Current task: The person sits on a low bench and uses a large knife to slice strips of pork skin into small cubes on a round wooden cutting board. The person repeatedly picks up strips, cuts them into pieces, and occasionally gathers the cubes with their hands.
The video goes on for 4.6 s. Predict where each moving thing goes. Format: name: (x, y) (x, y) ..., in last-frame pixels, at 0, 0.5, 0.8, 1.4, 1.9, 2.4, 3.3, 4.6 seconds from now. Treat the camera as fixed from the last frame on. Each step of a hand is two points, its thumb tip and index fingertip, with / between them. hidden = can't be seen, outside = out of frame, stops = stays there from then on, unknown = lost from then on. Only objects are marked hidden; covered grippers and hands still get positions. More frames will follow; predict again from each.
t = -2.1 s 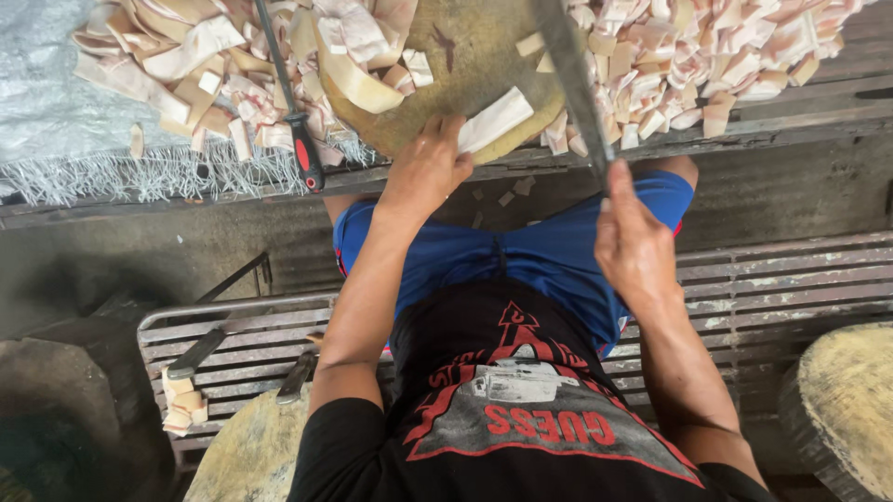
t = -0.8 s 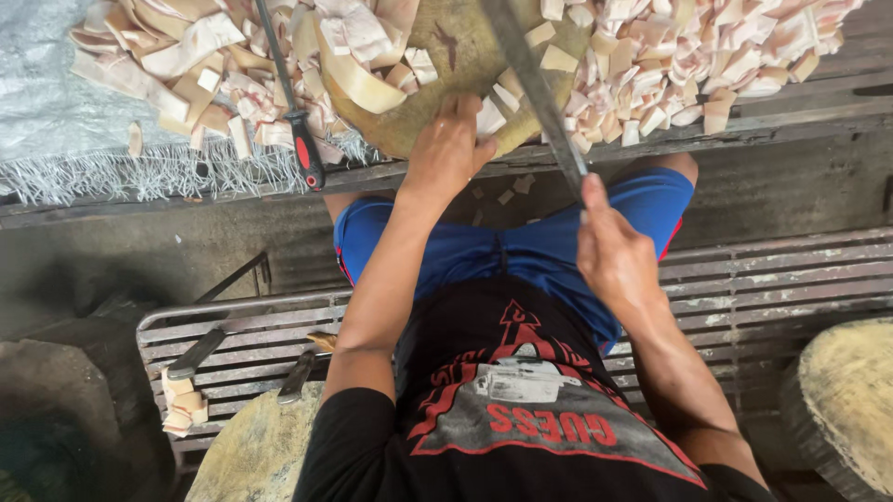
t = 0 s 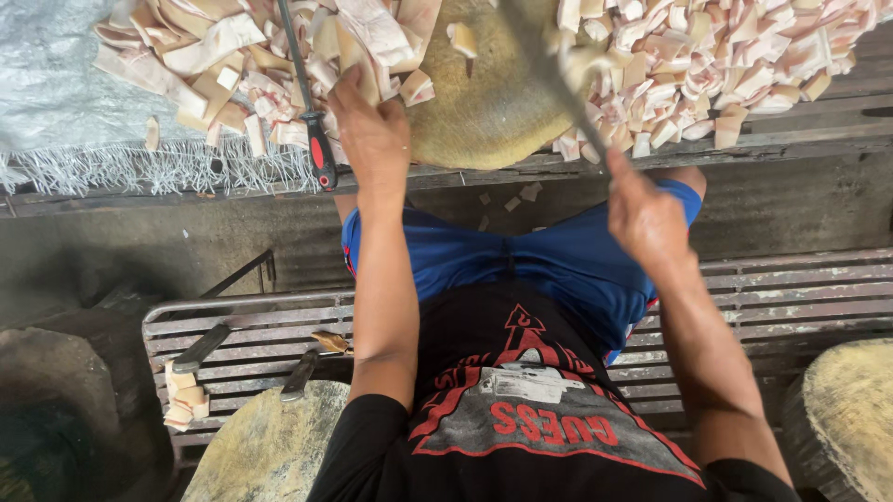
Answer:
large knife: (575, 105) (649, 74) (627, 110) (618, 121) (626, 124) (576, 125) (528, 160) (630, 125)
curved tan pork skin strip: (360, 70) (504, 20) (531, 123) (509, 139) (507, 139) (512, 138) (501, 145) hidden
long pink pork skin strip: (374, 25) (374, 25) (374, 25) (374, 25) (374, 25) (374, 25) (374, 25) (523, 126)
left hand: (384, 101)/(352, 66) (475, 96)/(513, 45) (496, 144)/(513, 111) (483, 172)/(484, 149) (464, 171)/(482, 150) (472, 162)/(489, 146) (475, 156)/(483, 145) (490, 141)/(492, 111)
right hand: (617, 185)/(618, 143) (661, 131)/(674, 88) (643, 194)/(661, 148) (622, 227)/(640, 183) (621, 226)/(639, 186) (610, 235)/(619, 191) (586, 255)/(587, 211) (636, 202)/(658, 155)

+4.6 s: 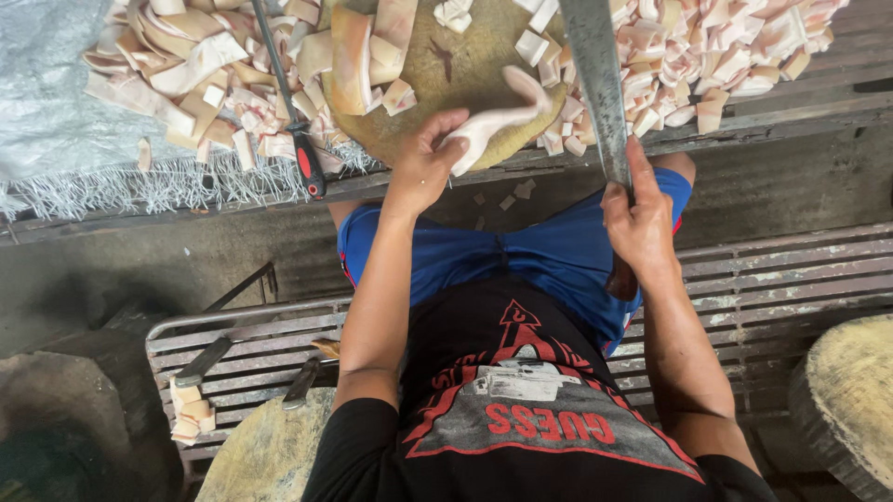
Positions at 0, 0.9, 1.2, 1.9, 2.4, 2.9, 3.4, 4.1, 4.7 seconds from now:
large knife: (606, 112) (619, 101) (546, 114) (620, 99) (588, 109) (533, 119) (509, 147) (512, 121) (502, 151)
long pink pork skin strip: (495, 120) (483, 130) (485, 129) (470, 134) (468, 137) (467, 137) (462, 139) (458, 133) (452, 138)
left hand: (467, 138)/(468, 108) (494, 143)/(498, 105) (495, 153)/(492, 111) (441, 172)/(436, 138) (442, 170)/(439, 144) (445, 170)/(441, 149) (451, 165)/(445, 144) (464, 158)/(447, 139) (376, 114)/(345, 69)
right hand: (618, 188)/(636, 140) (631, 199)/(654, 154) (597, 217)/(600, 167) (615, 203)/(632, 160) (590, 213)/(603, 170) (573, 220)/(579, 179) (562, 231)/(559, 185) (564, 232)/(562, 188) (557, 251)/(552, 206)

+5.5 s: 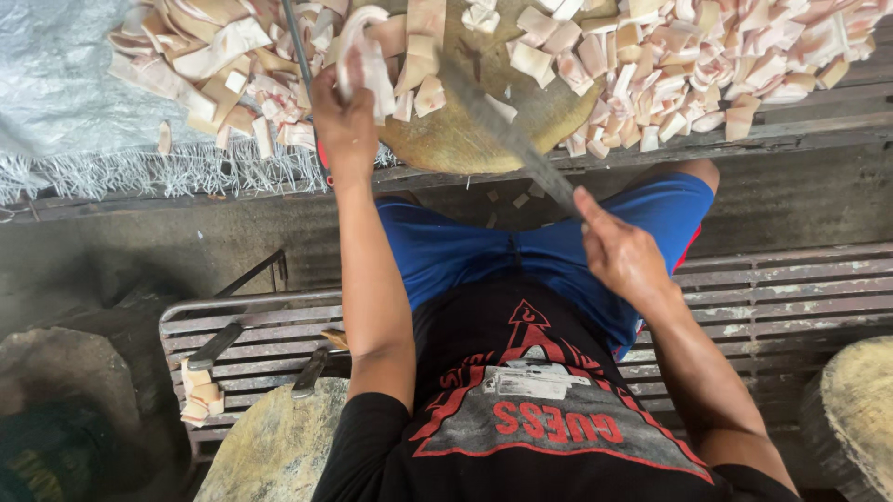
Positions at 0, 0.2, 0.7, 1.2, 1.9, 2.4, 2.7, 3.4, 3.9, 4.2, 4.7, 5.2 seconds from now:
large knife: (533, 160) (593, 84) (605, 104) (583, 115) (641, 115) (663, 123) (558, 119) (633, 115) (542, 117) (573, 144) (547, 155) (594, 60)
wide pork skin strip: (363, 56) (391, 69) (516, 119) (521, 120) (506, 126) (502, 131) (498, 129) (494, 131) (490, 136) (494, 136) (485, 138) hidden
left hand: (364, 91)/(344, 64) (379, 105)/(375, 66) (501, 144)/(478, 105) (482, 166)/(508, 110) (478, 167)/(487, 136) (482, 168)/(489, 134) (484, 166)/(486, 135) (493, 163)/(493, 122) (490, 165)/(484, 125) (494, 166)/(475, 127) (475, 154)/(471, 113) (431, 80)/(402, 61)
right hand: (593, 231)/(587, 189) (629, 175)/(632, 132) (630, 199)/(643, 152) (626, 225)/(628, 174) (633, 215)/(658, 174) (638, 221)/(671, 188) (599, 226)/(603, 181) (628, 231)/(658, 188) (588, 233)/(595, 186) (592, 249)/(611, 215) (581, 242)/(590, 196) (636, 137)/(632, 92)

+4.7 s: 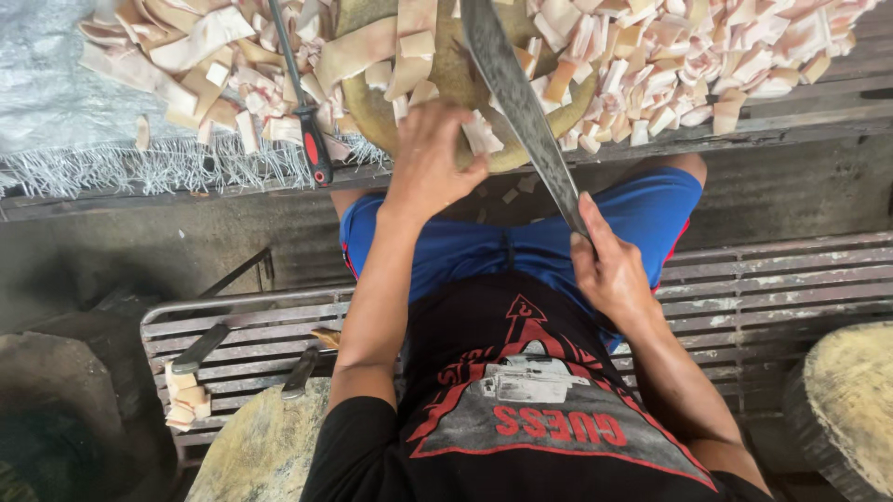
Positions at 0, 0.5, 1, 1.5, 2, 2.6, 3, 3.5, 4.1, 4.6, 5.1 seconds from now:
large knife: (543, 151) (589, 54) (637, 98) (640, 104) (592, 110) (572, 113) (558, 119) (664, 114) (584, 121) (557, 134) (532, 154)
flat tan pork skin strip: (416, 42) (416, 30) (425, 23) (513, 121) (498, 108) (476, 105) (477, 73) (500, 125) stops
left hand: (470, 149)/(466, 108) (425, 74)/(394, 54) (429, 44)/(423, 28) (481, 157)/(491, 129) (477, 133)/(474, 115) (469, 105)/(473, 100) (469, 112)/(468, 88) (468, 163)/(484, 127) (464, 153)/(480, 136) (470, 153)/(486, 140) (478, 149)/(483, 140)
right hand: (577, 238)/(586, 192) (630, 133)/(627, 87) (638, 157)/(658, 101) (641, 208)/(669, 171) (617, 212)/(629, 165) (605, 216)/(611, 169) (599, 215)/(603, 166) (638, 217)/(668, 182) (609, 226)/(629, 187) (598, 231)/(607, 189) (587, 240)/(585, 201)

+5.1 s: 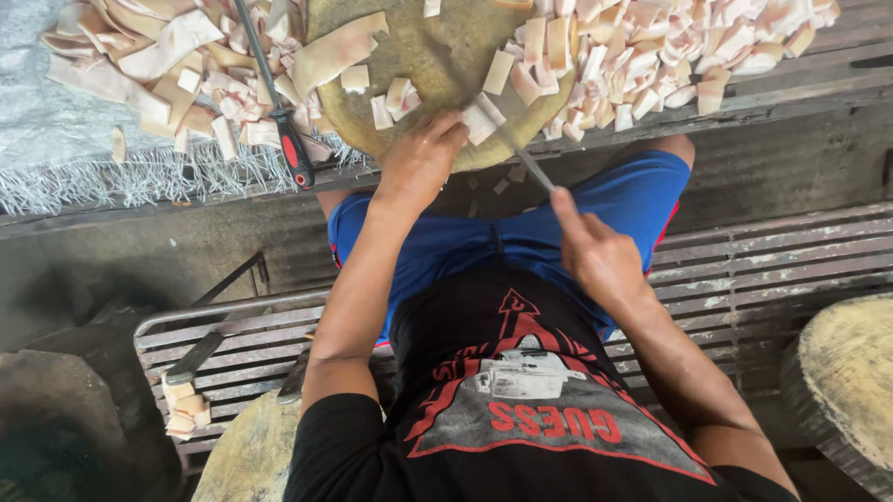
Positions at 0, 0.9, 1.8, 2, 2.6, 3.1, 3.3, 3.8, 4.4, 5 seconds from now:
large knife: (513, 146) (545, 86) (536, 126) (587, 107) (517, 136) (510, 143) (534, 110) (523, 138) outside outside
notched pork skin strip: (338, 52) (326, 38) (470, 126) (464, 124) (457, 129) (464, 124) (463, 126) (459, 129) hidden hidden
left hand: (460, 145)/(464, 136) (349, 61)/(332, 44) (454, 161)/(454, 123) (444, 177)/(441, 136) (424, 175)/(437, 150) (437, 160)/(453, 138) (437, 157)/(452, 138) (435, 151)/(438, 142) (422, 77)/(395, 11) (468, 49)/outside
right hand: (574, 231)/(569, 192) (590, 174)/(589, 128) (594, 222)/(593, 176) (602, 211)/(617, 174) (573, 222)/(574, 179) (571, 229)/(566, 184) (586, 225)/(587, 183) (577, 238)/(577, 197) (659, 71)/(650, 29) (590, 10)/outside

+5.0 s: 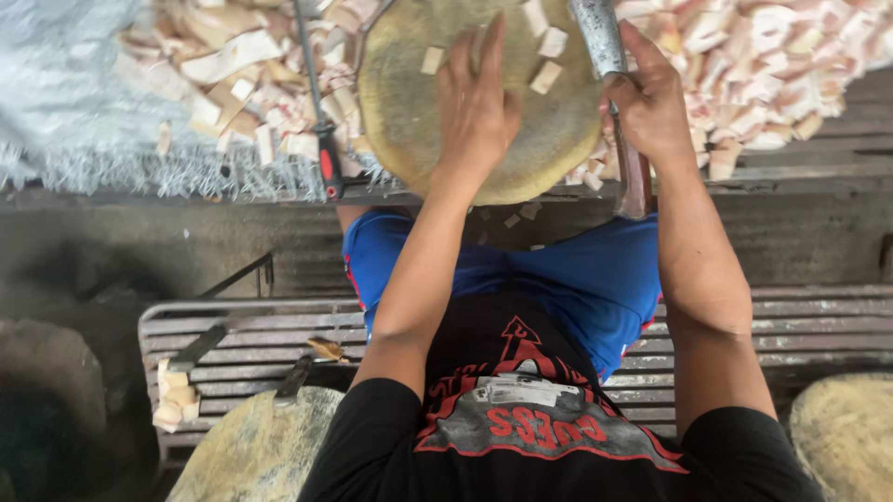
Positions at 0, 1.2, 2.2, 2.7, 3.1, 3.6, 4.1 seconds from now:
large knife: (603, 49) (553, 10) stops
bunch of pork skin strips: (212, 59) (172, 38) (145, 11) (168, 42) (134, 57) (156, 29) (330, 14)
left hand: (503, 101)/(485, 31) (244, 62)/(219, 6) (213, 38)/(175, 19) (92, 44)/(134, 59) (134, 50)/(160, 59) (140, 2)/outside outside

